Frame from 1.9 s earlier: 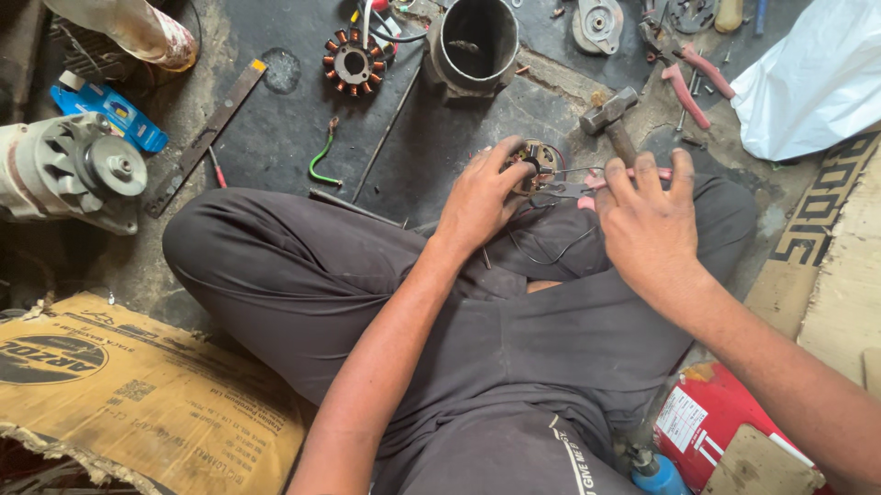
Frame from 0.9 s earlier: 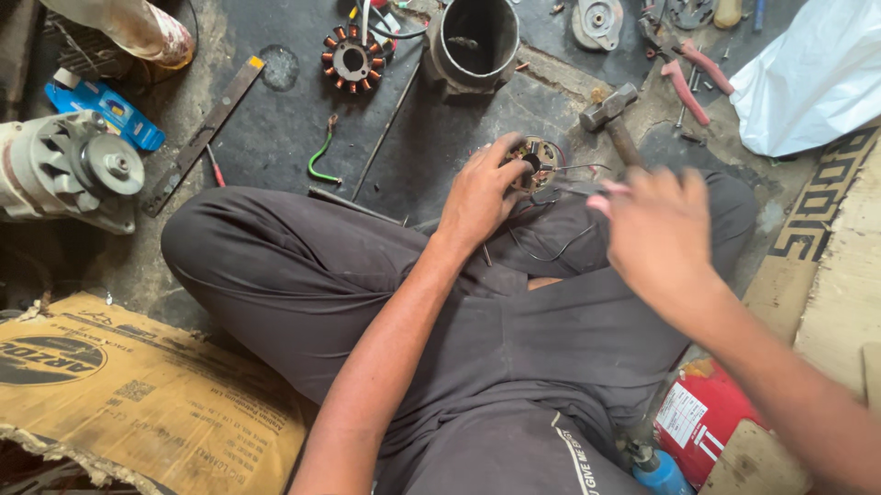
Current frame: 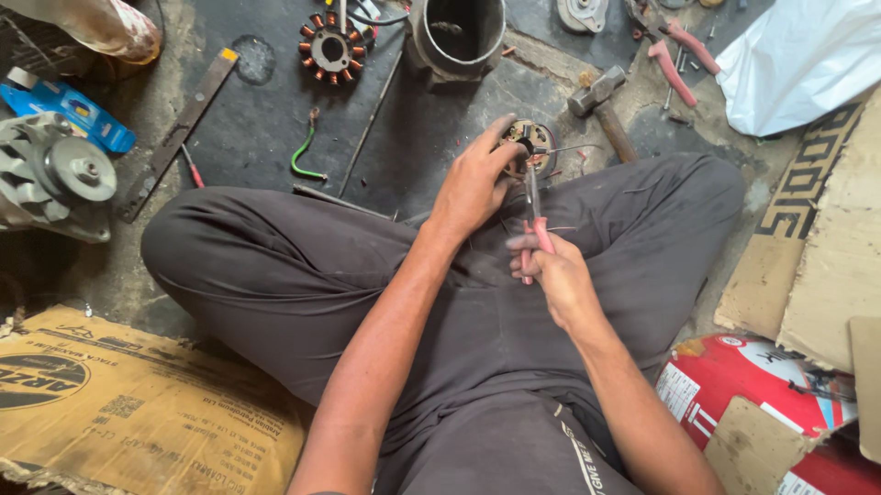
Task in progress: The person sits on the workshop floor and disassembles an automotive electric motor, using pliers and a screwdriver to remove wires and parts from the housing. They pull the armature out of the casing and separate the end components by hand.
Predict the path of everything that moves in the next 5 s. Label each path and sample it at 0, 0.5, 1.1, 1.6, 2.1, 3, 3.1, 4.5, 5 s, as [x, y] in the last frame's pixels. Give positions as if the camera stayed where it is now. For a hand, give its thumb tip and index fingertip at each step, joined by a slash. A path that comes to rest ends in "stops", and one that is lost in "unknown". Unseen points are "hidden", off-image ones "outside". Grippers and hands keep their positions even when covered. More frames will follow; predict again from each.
pink-handled needle-nose pliers: [537, 223] [542, 213] [535, 217] [545, 218] [595, 220] [576, 182] [576, 181] [541, 223] [545, 216]
right hand: [530, 265]/[513, 244] [533, 252]/[524, 243] [532, 252]/[523, 242] [542, 267]/[533, 231] [613, 265]/[596, 229] [580, 199]/[594, 174] [583, 202]/[593, 173] [534, 267]/[520, 239] [534, 259]/[534, 247]

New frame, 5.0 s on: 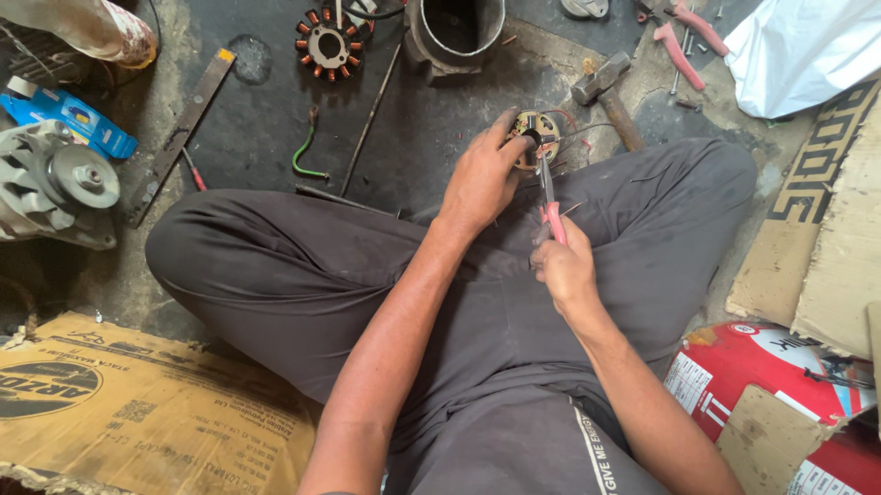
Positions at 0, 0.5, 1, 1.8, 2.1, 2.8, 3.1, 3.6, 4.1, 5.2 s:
pink-handled needle-nose pliers: [551, 208] [546, 209] [543, 209] [621, 199] [586, 170] [586, 166] [586, 162] [612, 116] [584, 119] [655, 87]
right hand: [540, 252]/[540, 240] [544, 237]/[534, 232] [538, 232]/[534, 234] [657, 221]/[627, 190] [613, 185]/[595, 167] [627, 183]/[596, 165] [627, 176]/[595, 160] [640, 132]/[615, 109] [619, 139]/[608, 118] [669, 109]/[677, 78]

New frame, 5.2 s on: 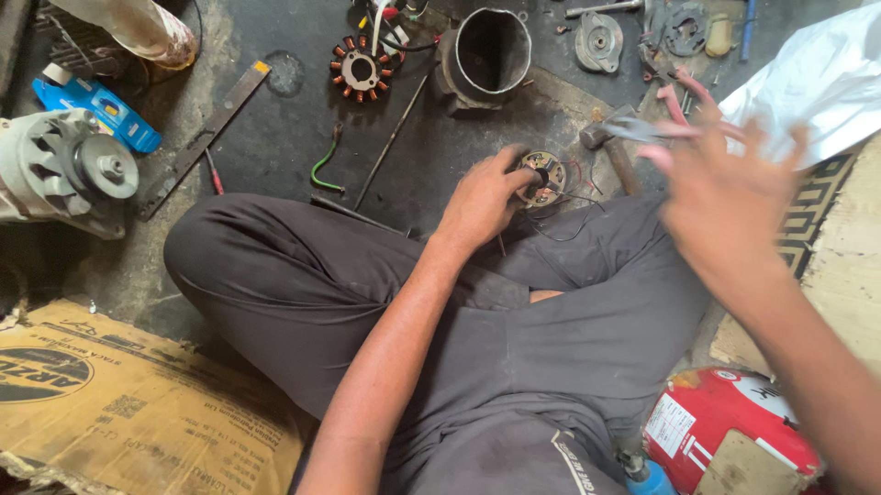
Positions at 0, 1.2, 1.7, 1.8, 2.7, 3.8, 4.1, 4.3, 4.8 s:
pink-handled needle-nose pliers: [661, 139] [580, 397] stops
cylindrical motor housing with brush plate and wires: [540, 179] [529, 178] [531, 179] [530, 179] [533, 157] stops
left hand: [519, 200]/[536, 180] [545, 284]/[545, 250] [512, 189]/[515, 176] [513, 195]/[517, 182] [514, 191]/[525, 161] [517, 195]/[523, 165] [514, 192]/[526, 162] stops
right hand: [668, 161]/[677, 134] [546, 272]/[537, 259] [533, 194]/[543, 196] [528, 201]/[539, 203] [535, 183]/[543, 178] [528, 182]/[533, 181] [530, 180]/[541, 179] [537, 197]/[566, 163] [538, 189]/[543, 181]

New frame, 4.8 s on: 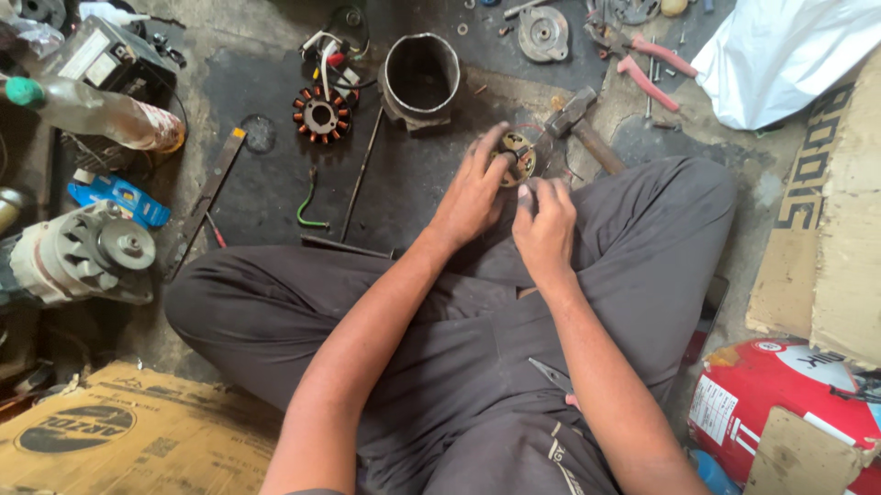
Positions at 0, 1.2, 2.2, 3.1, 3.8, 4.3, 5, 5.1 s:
left hand: [503, 192]/[511, 160] [508, 191]/[523, 157] [519, 185]/[526, 155] [511, 191]/[518, 160] [514, 193]/[519, 166] [507, 193]/[518, 164] [519, 179]/[512, 168] [517, 181]/[513, 158]
right hand: [524, 185]/[528, 176] [538, 159]/[536, 163] [534, 172]/[540, 171] [531, 186]/[533, 164] [520, 153]/[512, 167] [527, 158]/[535, 158] [523, 158]/[526, 161] [523, 159]/[524, 161]

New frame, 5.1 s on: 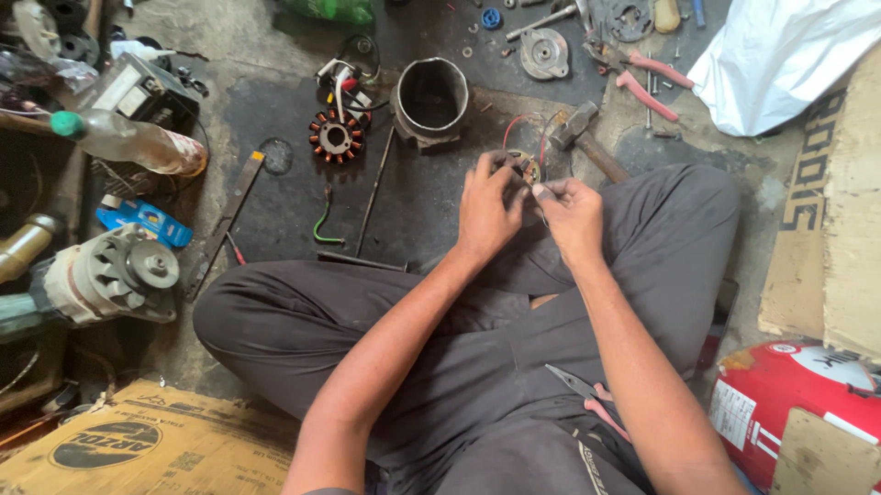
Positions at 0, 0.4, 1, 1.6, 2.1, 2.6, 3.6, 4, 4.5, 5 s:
left hand: [524, 194]/[519, 172] [512, 194]/[514, 174] [508, 191]/[508, 176] [507, 192]/[507, 173] [511, 193]/[512, 173] [508, 190]/[513, 169] [395, 149]/[381, 147] [371, 122]/[365, 139] [376, 132]/[368, 139] [388, 136]/[379, 144]
right hand: [529, 172]/[529, 174] [524, 172]/[525, 175] [516, 177]/[521, 177] [518, 174]/[521, 177] [520, 166]/[523, 174] [519, 173]/[522, 171] [558, 179]/[574, 164] [597, 89]/[597, 78] outside outside

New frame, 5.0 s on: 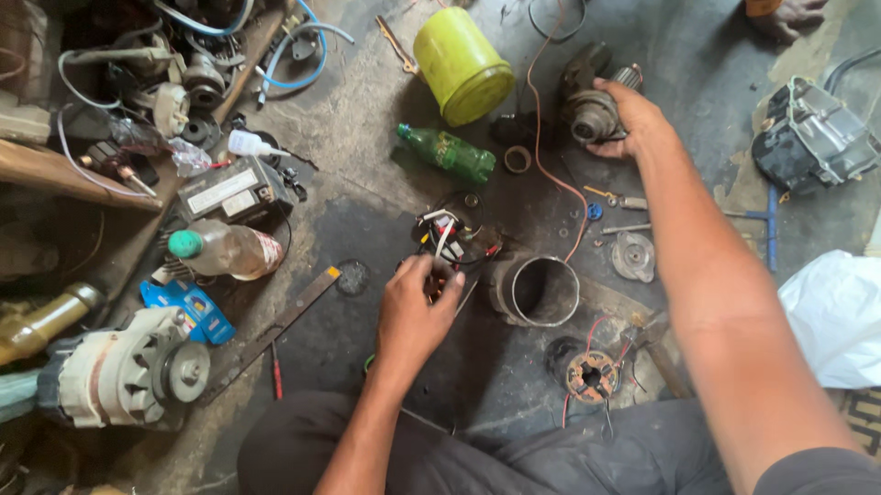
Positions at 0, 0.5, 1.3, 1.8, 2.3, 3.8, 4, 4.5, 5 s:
cylindrical motor housing with brush plate and wires: [588, 374] [588, 374] [588, 374] [588, 374] [591, 369] outside outside [621, 493] [613, 450]
starter motor body with armature and solenoid: [600, 103] [674, 196] [533, 306] [516, 372] [516, 373] outside outside outside [509, 478]
left hand: [458, 276]/[445, 279] [500, 282]/[488, 220] [502, 312]/[512, 260] [472, 355]/[499, 300] [475, 357]/[492, 306] [523, 425]/[535, 395] [530, 374]/[542, 351] [483, 347]/[498, 291] [513, 369]/[544, 306]
right hand: [585, 65]/[579, 88] [617, 240]/[659, 186] [606, 247]/[521, 241] [576, 386]/[580, 363] [541, 322]/[583, 318] [605, 447]/[606, 304] [601, 429]/[599, 335] [647, 408]/[617, 297] [690, 382]/[649, 260]

